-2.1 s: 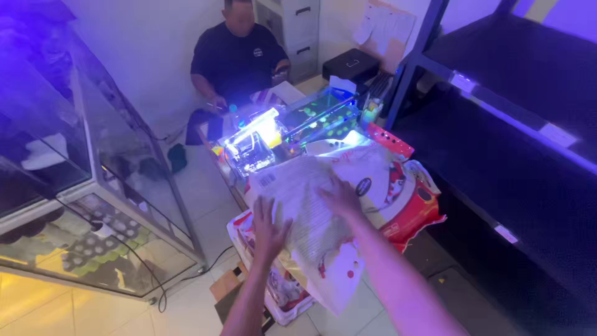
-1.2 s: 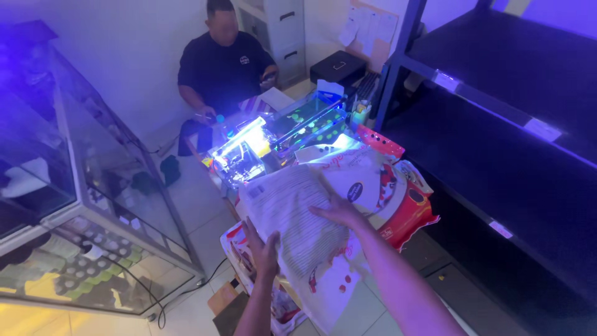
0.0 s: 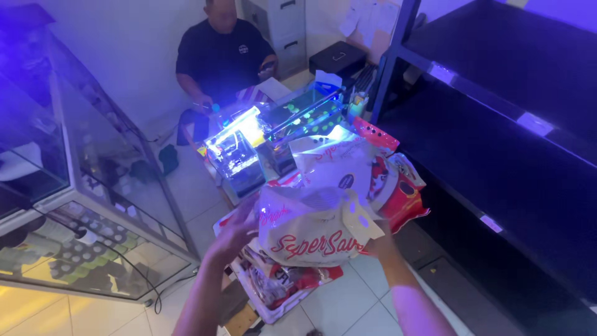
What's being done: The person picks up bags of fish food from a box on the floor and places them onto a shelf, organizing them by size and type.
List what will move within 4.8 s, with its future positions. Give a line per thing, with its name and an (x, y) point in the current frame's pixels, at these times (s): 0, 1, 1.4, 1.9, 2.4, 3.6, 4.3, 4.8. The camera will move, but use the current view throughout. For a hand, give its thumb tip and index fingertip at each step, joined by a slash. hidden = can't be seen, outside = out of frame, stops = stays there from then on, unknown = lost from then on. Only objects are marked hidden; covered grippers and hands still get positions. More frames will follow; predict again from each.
white and red SuperSave koi food bag: (315, 231) (317, 227) (308, 197) (320, 191) (415, 98) outside outside hidden
left hand: (270, 221)/(260, 191) (266, 229)/(262, 193) (254, 201)/(262, 191) (291, 209)/(282, 185) (356, 125)/(347, 88) outside outside outside
right hand: (364, 186)/(352, 186) (393, 210)/(379, 202) (357, 199)/(347, 185) (366, 216)/(363, 191) (485, 145)/(463, 130) unknown

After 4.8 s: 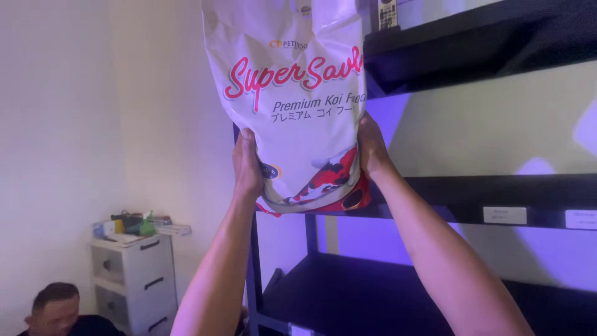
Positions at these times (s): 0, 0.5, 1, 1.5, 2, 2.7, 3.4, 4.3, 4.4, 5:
white and red SuperSave koi food bag: (297, 110) (309, 124) (306, 129) (303, 128) (297, 133) (295, 138) (295, 141) (308, 143) stops
left hand: (246, 126)/(256, 117) (274, 119)/(278, 127) (285, 143)/(268, 143) (296, 142)/(266, 148) (295, 153)/(257, 147) (280, 155)/(262, 146) (274, 162)/(261, 154) (306, 189)/(278, 164) (306, 189)/(280, 165) (306, 178)/(290, 166)
right hand: (351, 106)/(337, 94) (346, 116)/(336, 116) (341, 113)/(333, 121) (312, 157)/(347, 127) (304, 148)/(335, 136) (298, 163)/(331, 142) (298, 170)/(331, 146) (311, 185)/(341, 150) (313, 184)/(344, 150) (317, 186)/(347, 150)

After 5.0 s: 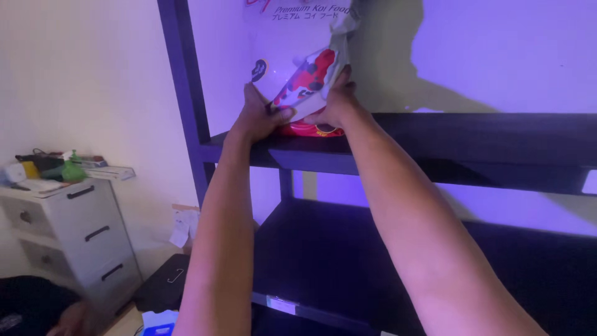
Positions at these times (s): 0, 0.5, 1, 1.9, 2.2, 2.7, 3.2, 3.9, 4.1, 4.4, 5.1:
white and red SuperSave koi food bag: (300, 53) (300, 61) (301, 66) (330, 157) hidden hidden hidden hidden hidden hidden hidden
left hand: (291, 110)/(263, 89) (292, 115)/(252, 69) (287, 106)/(248, 72) (220, 303)/(154, 244) outside outside outside outside outside outside outside
right hand: (304, 123)/(353, 67) (303, 122)/(351, 66) (297, 106)/(349, 64) (214, 276)/(225, 227) outside/(199, 321) outside outside outside outside outside outside

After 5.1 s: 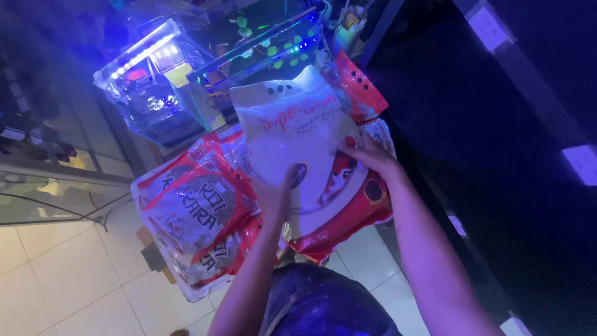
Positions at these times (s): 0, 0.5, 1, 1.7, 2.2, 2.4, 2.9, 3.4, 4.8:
white and red SuperSave koi food bag: (310, 159) (312, 154) (315, 153) (319, 154) (331, 117) (346, 83) outside hidden hidden
left hand: (299, 161)/(254, 164) (306, 159)/(259, 168) (305, 153)/(265, 165) (316, 164)/(283, 163) (330, 166)/(292, 142) (327, 156)/(287, 115) (372, 120)/(330, 27) (496, 89)/outside unknown
right hand: (325, 144)/(345, 127) (334, 138)/(353, 137) (330, 131)/(348, 137) (345, 155)/(351, 145) (353, 149)/(366, 127) (371, 138)/(390, 109) (449, 109)/(510, 52) outside unknown

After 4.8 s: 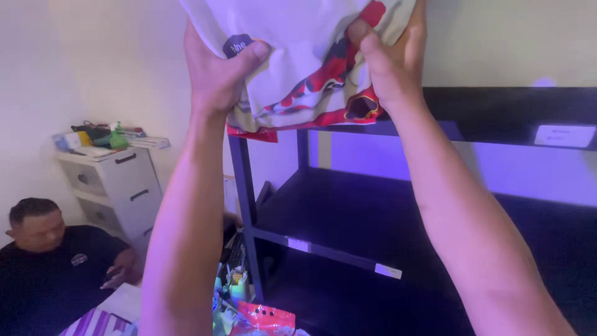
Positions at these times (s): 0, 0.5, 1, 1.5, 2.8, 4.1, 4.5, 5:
white and red SuperSave koi food bag: (303, 42) (306, 39) (304, 30) (301, 1) (296, 4) (298, 31) (297, 37) (294, 37)
left hand: (264, 42)/(235, 7) (277, 36)/(256, 10) (283, 59)/(265, 32) (286, 59)/(263, 40) (280, 36)/(256, 40) (271, 31)/(262, 31) (272, 35)/(263, 43) (302, 91)/(253, 42)
right hand: (353, 24)/outside (341, 27)/outside (339, 50)/(363, 23) (333, 49)/(361, 29) (324, 36)/(358, 20) (313, 35)/(339, 23) (314, 36)/(345, 24) (289, 78)/(342, 11)

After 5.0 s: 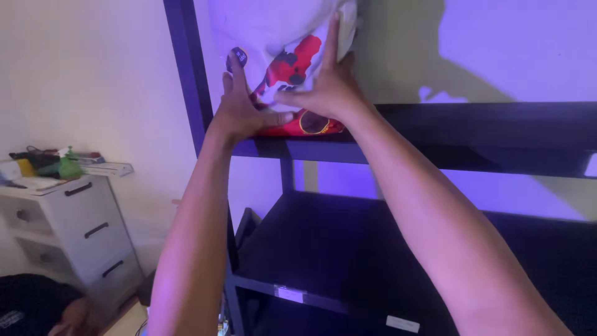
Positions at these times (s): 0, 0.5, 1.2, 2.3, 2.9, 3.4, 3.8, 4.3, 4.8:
white and red SuperSave koi food bag: (283, 47) (283, 54) (291, 59) (296, 59) (332, 87) hidden hidden hidden hidden
left hand: (294, 116)/(226, 53) (296, 113)/(231, 53) (281, 97)/(244, 43) (280, 93)/(259, 62) (334, 172)/(299, 138) outside outside outside outside
right hand: (276, 99)/(341, 15) (284, 105)/(339, 20) (293, 100)/(339, 24) (306, 99)/(343, 37) (340, 165)/(344, 138) outside outside outside outside

